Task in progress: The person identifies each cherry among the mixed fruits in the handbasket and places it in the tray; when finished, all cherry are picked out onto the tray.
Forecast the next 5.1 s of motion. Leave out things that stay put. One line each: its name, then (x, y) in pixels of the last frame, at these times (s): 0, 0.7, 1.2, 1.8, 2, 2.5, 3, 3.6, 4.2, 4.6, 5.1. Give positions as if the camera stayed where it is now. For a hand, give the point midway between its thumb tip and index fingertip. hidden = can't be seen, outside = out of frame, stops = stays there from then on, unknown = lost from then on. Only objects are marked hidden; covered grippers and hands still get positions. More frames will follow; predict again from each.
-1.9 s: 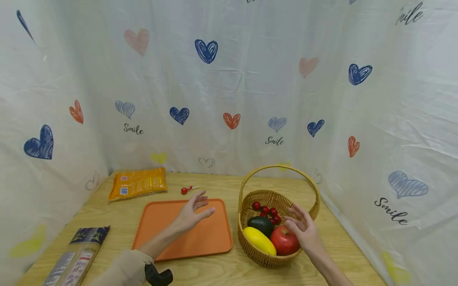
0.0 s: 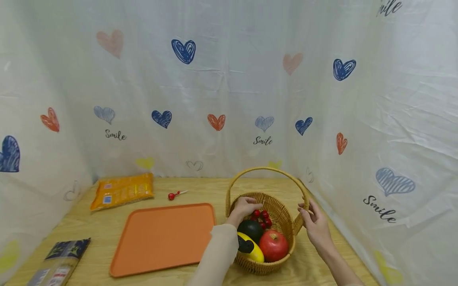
red cherry: hidden hidden (254, 213) (230, 213) (210, 205) (197, 205) hidden hidden (196, 213) stops
left hand: (259, 205) (258, 220) (257, 205) (229, 210) (208, 202) (193, 202) unknown

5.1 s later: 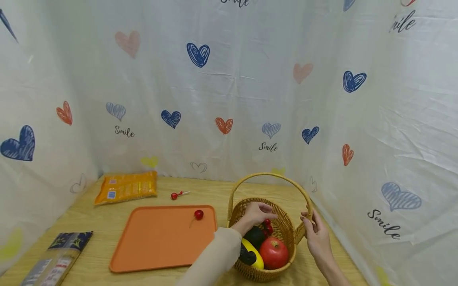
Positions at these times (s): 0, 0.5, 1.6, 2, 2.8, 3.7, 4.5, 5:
red cherry: hidden hidden hidden (258, 217) (222, 208) (170, 206) (168, 214) (168, 214)
left hand: (274, 216) (271, 231) (269, 214) (267, 212) (222, 208) (168, 205) (167, 212) (198, 201)

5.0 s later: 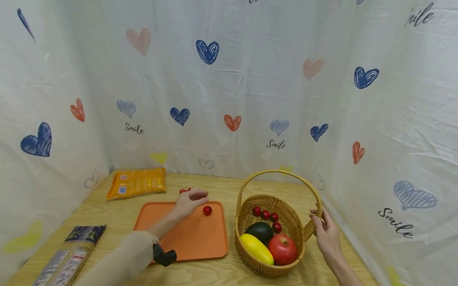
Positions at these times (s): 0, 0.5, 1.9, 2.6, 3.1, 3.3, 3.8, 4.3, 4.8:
red cherry: (256, 211) (256, 211) (256, 211) (262, 214) (266, 210) (269, 209) (273, 214) (261, 219) (206, 200)
left hand: (207, 198) (248, 210) (264, 201) (263, 218) (268, 212) (269, 211) (275, 218) (261, 220) (205, 201)

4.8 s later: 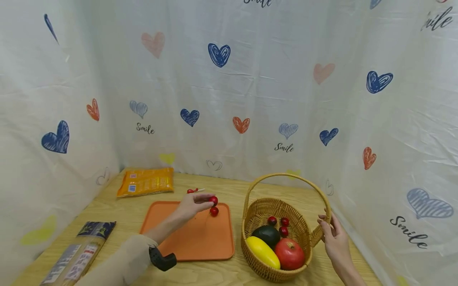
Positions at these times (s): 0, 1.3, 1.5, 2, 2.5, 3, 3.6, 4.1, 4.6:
red cherry: (213, 200) (161, 211) stops
left hand: (212, 202) (157, 213) (158, 212) (202, 201) (244, 209) (278, 213) (279, 208) (275, 212) (273, 221)

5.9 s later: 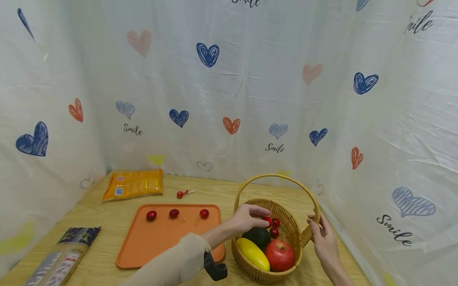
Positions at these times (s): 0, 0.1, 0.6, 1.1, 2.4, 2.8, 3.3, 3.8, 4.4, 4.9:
red cherry: (268, 221) (266, 222) (244, 223) (211, 228) (201, 244) stops
left hand: (269, 221) (266, 222) (244, 221) (212, 225) (229, 226) (262, 225) (279, 222) (285, 221) (283, 231) unknown

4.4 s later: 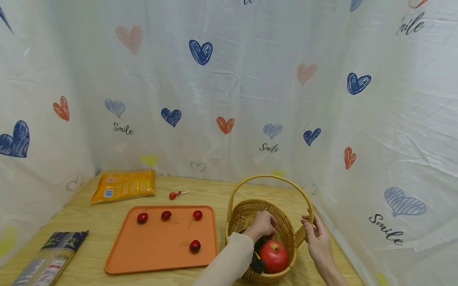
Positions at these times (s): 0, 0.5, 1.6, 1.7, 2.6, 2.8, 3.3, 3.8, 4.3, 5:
red cherry: hidden hidden (259, 228) (252, 227) (171, 238) (168, 240) (163, 249) stops

